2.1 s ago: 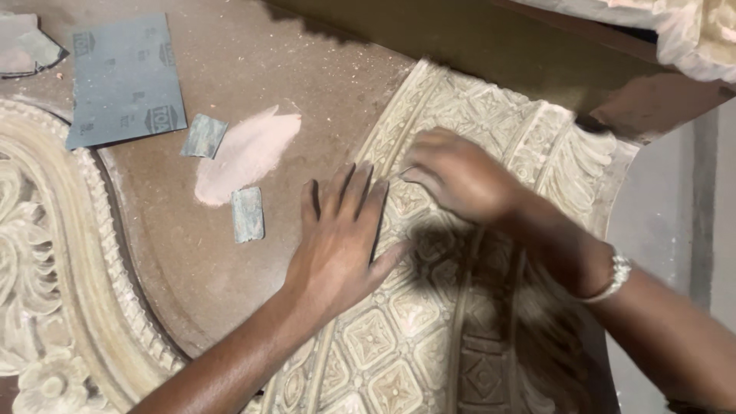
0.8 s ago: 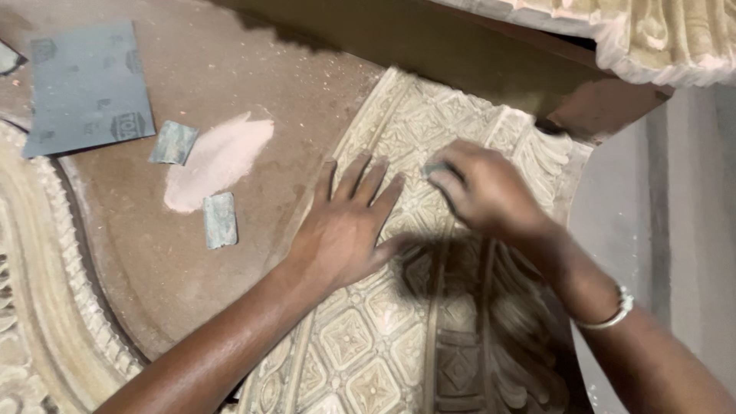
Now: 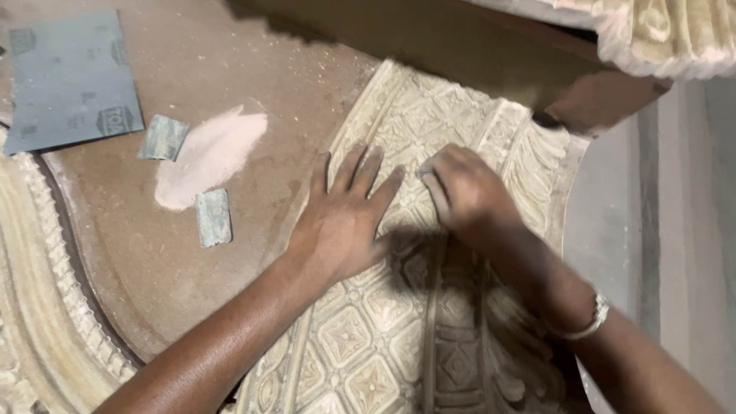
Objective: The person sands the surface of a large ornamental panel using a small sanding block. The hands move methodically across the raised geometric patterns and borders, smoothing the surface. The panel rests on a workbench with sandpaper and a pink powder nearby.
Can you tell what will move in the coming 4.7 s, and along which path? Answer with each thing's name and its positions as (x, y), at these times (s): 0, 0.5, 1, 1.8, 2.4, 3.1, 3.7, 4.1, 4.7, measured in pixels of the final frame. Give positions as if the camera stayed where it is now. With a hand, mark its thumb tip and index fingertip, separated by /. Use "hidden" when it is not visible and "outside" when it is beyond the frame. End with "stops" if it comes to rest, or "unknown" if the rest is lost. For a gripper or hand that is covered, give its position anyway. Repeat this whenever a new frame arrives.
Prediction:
small folded sandpaper piece: (425, 170) (425, 146) (424, 152) (424, 164) (422, 166) (423, 155) (417, 151) (416, 154) (417, 162)
left hand: (405, 240)/(397, 163) (390, 245)/(408, 174) (391, 241)/(383, 168) (385, 246)/(384, 163) (386, 241)/(382, 168) (388, 242)/(385, 170) (392, 244)/(397, 161) (392, 243)/(383, 161) (400, 240)/(377, 162)
right hand: (426, 171)/(434, 168) (426, 161)/(434, 158) (421, 157)/(424, 153) (424, 173)/(423, 166) (415, 204)/(428, 179) (426, 160)/(432, 161) (431, 161)/(428, 152) (415, 164)/(422, 163) (419, 176)/(420, 149)

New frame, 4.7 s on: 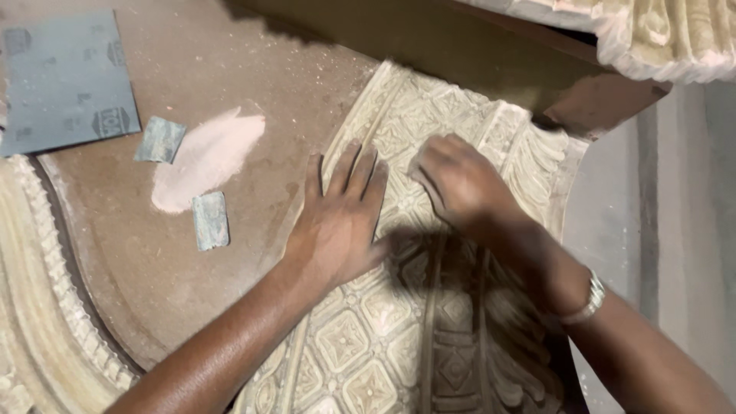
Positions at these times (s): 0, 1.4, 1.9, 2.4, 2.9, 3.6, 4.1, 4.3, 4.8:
small folded sandpaper piece: (416, 166) (467, 134) (471, 158) (476, 163) (441, 151) (449, 143) (447, 144) (450, 127) (435, 133)
left hand: (398, 243)/(375, 165) (420, 191)/(389, 144) (417, 187)/(389, 146) (442, 204)/(431, 169) (434, 192)/(406, 143) (436, 201)/(407, 142) (434, 198)/(423, 155) (434, 197)/(411, 143) (434, 198)/(407, 142)
right hand: (418, 179)/(420, 153) (465, 138)/(479, 130) (476, 169)/(479, 157) (475, 170)/(482, 162) (444, 159)/(446, 151) (448, 149)/(451, 145) (444, 150)/(452, 150) (450, 132)/(456, 132) (441, 141)/(445, 135)

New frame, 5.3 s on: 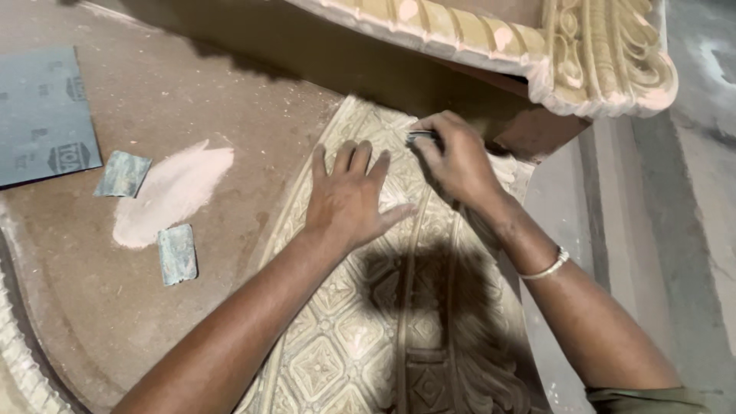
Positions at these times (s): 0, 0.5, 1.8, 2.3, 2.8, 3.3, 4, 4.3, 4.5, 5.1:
small folded sandpaper piece: (417, 136) (398, 144) (391, 153) (401, 115) (386, 108) (389, 147) (425, 205) (428, 223) (426, 218) (438, 237)
left hand: (414, 210)/(379, 154) (412, 200)/(371, 145) (409, 213)/(364, 149) (406, 191)/(371, 156) (401, 185)/(366, 153) (395, 190)/(359, 161) (411, 329)/(392, 281) (420, 320)/(393, 268) (420, 313)/(394, 267) (415, 324)/(403, 274)
right hand: (411, 139)/(414, 129) (409, 156)/(400, 142) (406, 151)/(395, 143) (397, 122)/(399, 116) (399, 113)/(394, 108) (387, 150)/(396, 154) (425, 213)/(430, 211) (428, 232)/(433, 231) (435, 231)/(431, 226) (434, 238)/(435, 234)

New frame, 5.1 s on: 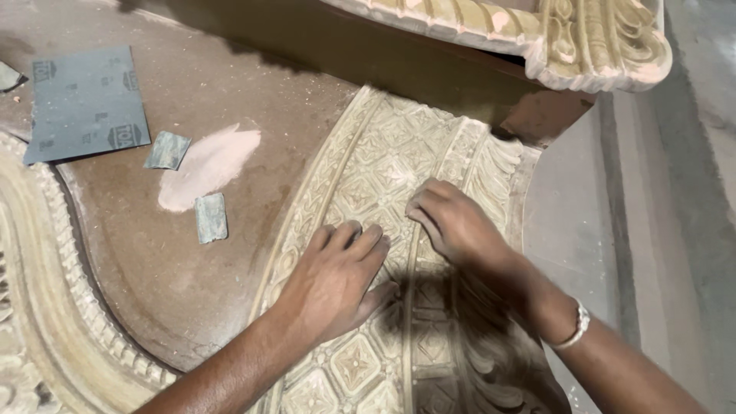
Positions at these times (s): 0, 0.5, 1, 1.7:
small folded sandpaper piece: (412, 208) (420, 198) (463, 147) (463, 269)
left hand: (387, 286)/(378, 240) (393, 289)/(379, 245) (436, 253)/(413, 191) outside/(404, 400)
right hand: (407, 208)/(410, 206) (416, 199)/(419, 196) (458, 151)/(466, 143) (485, 290)/(452, 254)

